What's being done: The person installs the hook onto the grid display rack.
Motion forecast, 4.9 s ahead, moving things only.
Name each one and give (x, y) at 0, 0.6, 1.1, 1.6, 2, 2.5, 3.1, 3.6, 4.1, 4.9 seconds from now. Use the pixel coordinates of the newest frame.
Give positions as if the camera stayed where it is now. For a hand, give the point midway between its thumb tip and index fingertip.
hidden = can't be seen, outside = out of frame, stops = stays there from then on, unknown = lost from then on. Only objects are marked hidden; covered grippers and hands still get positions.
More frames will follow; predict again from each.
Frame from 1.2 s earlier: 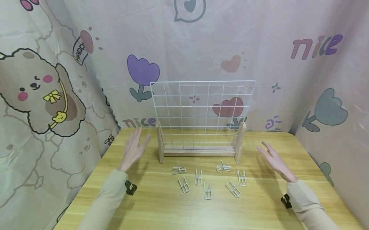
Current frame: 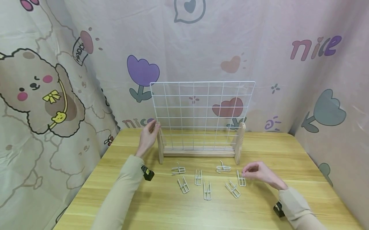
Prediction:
white metal hook: (242, 179) (242, 174) (242, 174) (242, 173) (241, 173) (243, 172) (242, 154) (243, 137) (244, 119) (245, 103)
right hand: (241, 177) (241, 173) (241, 174) (241, 175) (241, 177) (242, 175) (243, 158) (243, 139) (244, 122) (244, 105)

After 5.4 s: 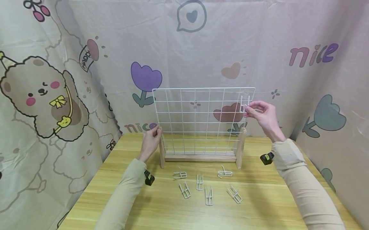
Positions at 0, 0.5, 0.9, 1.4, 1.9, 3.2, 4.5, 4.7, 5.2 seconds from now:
right hand: (244, 107) (243, 111) (243, 112) (244, 117) (241, 133) (236, 191) stops

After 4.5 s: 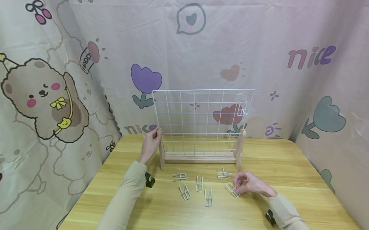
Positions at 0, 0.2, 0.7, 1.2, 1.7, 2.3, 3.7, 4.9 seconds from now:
white metal hook: (233, 190) (233, 191) (233, 191) (232, 191) (233, 191) (233, 190) (229, 162) (230, 133)
right hand: (234, 191) (234, 191) (234, 193) (235, 193) (234, 195) (234, 195) (230, 167) (228, 135)

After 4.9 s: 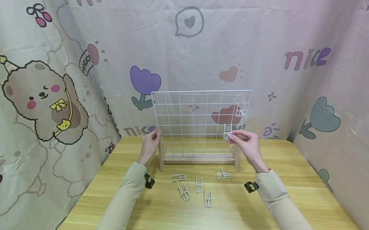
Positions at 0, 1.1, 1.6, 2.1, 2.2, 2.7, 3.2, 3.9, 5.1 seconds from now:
white metal hook: (228, 133) (226, 117) (226, 111) (227, 108) (227, 108) (226, 108) stops
right hand: (227, 135) (224, 118) (224, 113) (225, 111) (225, 111) (224, 112) (225, 113) (224, 115) (227, 124)

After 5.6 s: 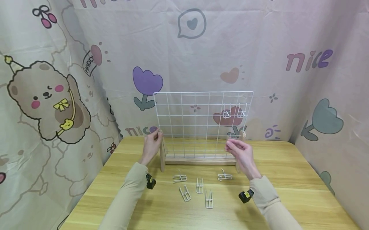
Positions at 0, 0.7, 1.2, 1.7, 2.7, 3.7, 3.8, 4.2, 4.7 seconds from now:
right hand: (225, 143) (224, 167) (226, 175) (225, 179) (224, 180) (225, 182) (225, 182) (224, 183) (220, 179)

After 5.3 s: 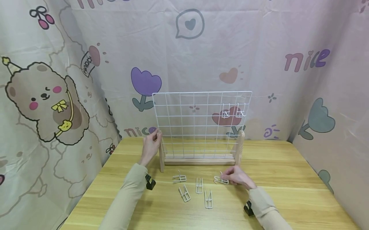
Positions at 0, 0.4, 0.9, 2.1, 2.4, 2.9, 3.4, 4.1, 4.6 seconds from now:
right hand: (219, 180) (218, 182) (220, 184) (220, 186) (220, 187) (221, 187) (221, 187) (220, 186) (218, 181)

